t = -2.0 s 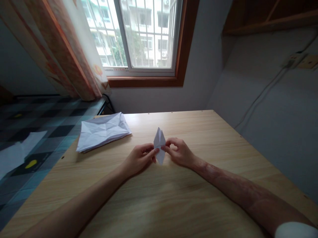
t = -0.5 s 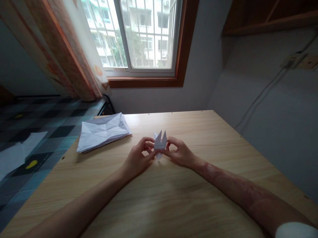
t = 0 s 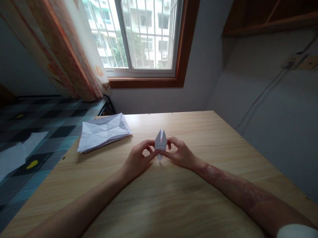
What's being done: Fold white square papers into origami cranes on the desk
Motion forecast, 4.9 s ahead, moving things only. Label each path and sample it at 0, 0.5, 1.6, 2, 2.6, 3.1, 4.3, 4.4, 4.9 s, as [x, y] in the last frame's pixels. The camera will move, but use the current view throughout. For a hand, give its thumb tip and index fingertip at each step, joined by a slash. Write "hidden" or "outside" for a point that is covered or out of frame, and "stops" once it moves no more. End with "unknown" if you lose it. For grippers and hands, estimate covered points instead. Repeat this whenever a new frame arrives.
left hand: [159, 150]/[158, 146] [157, 150]/[159, 148] [158, 152]/[160, 148] [157, 151]/[161, 146] [158, 152]/[159, 147] [159, 152]/[157, 151] [159, 149]/[159, 153] [159, 149]/[159, 152] [158, 148]/[155, 154]
right hand: [159, 152]/[162, 146] [161, 151]/[159, 140] [162, 151]/[165, 147] [162, 151]/[160, 142] [160, 152]/[159, 146] [160, 153]/[159, 150] [162, 149]/[161, 144] [161, 150]/[161, 143] [167, 145]/[165, 139]

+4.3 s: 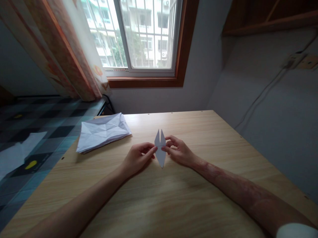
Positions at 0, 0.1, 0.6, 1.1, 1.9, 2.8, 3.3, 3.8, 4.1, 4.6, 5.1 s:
white origami crane: [160, 148] [160, 149] [159, 151] [158, 154] [160, 153] [160, 154] [157, 147] [160, 147] [161, 148] [160, 144] [158, 144]
left hand: [159, 149]/[159, 153] [158, 148]/[158, 152] [158, 148]/[154, 154] [159, 151]/[153, 157] [159, 151]/[156, 156] [160, 152]/[154, 158] [156, 146]/[154, 151] [158, 148]/[157, 151] [161, 159]/[160, 146] [154, 148]/[158, 147] [155, 148]/[155, 149]
right hand: [161, 149]/[161, 143] [161, 150]/[160, 143] [166, 145]/[165, 139] [169, 142]/[170, 140] [168, 141]/[169, 140] [167, 142]/[167, 139] [168, 141]/[166, 136] [163, 148]/[161, 149] [165, 150]/[164, 149] [164, 145]/[162, 147] [165, 143]/[164, 146]

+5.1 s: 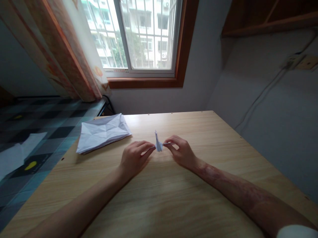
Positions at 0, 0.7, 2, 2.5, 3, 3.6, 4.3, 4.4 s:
white origami crane: [158, 145] [158, 143] [200, 122] [202, 124] [206, 120] stops
left hand: [155, 149]/[155, 149] [152, 145]/[154, 145] [154, 149]/[153, 147] [154, 150]/[153, 147] [154, 150]/[153, 147] [154, 150]/[153, 148] [141, 134]/[138, 128] [132, 136]/[127, 125]
right hand: [165, 144]/[164, 146] [166, 145]/[164, 144] [206, 123]/[208, 123] [209, 129]/[209, 127] [209, 126]/[208, 125] [211, 124]/[215, 126] [176, 141]/[174, 131] [176, 140]/[174, 131]

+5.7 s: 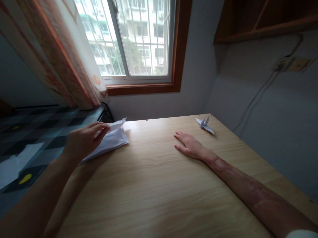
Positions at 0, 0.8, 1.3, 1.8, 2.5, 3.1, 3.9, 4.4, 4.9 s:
creased white square paper sheet: [107, 130] [165, 152] [166, 151] [165, 149] [161, 147] [160, 149] [161, 151] [162, 148] [161, 154]
left hand: [108, 129]/[108, 128] [161, 169]/[160, 152] [160, 177]/[159, 160] [151, 165]/[157, 155] [146, 154]/[146, 152] [148, 151]/[145, 140] [155, 163]/[157, 150] [149, 154]/[150, 150] [147, 150]/[145, 140]
right hand: [176, 146]/[173, 136] [178, 143]/[172, 136] [178, 145]/[171, 144] [176, 145]/[170, 143] [187, 152]/[174, 149] [176, 145]/[176, 141] [173, 162]/[166, 145] [175, 146]/[172, 148] [172, 149]/[171, 141]

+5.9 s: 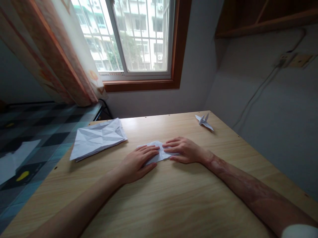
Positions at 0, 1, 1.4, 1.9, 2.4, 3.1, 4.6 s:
creased white square paper sheet: [160, 151] [158, 152] [157, 150] [159, 145] [163, 145] [166, 152] [160, 151]
left hand: [155, 165]/[162, 154] [156, 172]/[162, 162] [156, 171]/[156, 162] [151, 157]/[151, 159] [153, 147]/[150, 152] [156, 162]/[163, 158] [155, 159]/[160, 154]
right hand: [171, 158]/[162, 153] [174, 152]/[163, 148] [171, 156]/[166, 151] [170, 156]/[164, 146] [175, 137]/[178, 136] [171, 150]/[167, 139] [170, 153]/[165, 154]

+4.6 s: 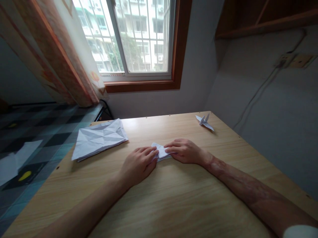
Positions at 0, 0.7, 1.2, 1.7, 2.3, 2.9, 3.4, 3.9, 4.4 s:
creased white square paper sheet: [161, 151] [161, 152] [160, 153] [162, 152] [163, 158] [163, 156] [160, 157] stops
left hand: [156, 159]/[161, 154] [151, 157]/[157, 151] [150, 153]/[153, 146] [149, 152]/[153, 145] [156, 160]/[156, 157] [154, 158]/[157, 156] [150, 152]/[151, 151] [148, 159]/[152, 156] [153, 156]/[153, 157]
right hand: [170, 154]/[166, 154] [170, 158]/[165, 149] [170, 154]/[164, 146] unknown

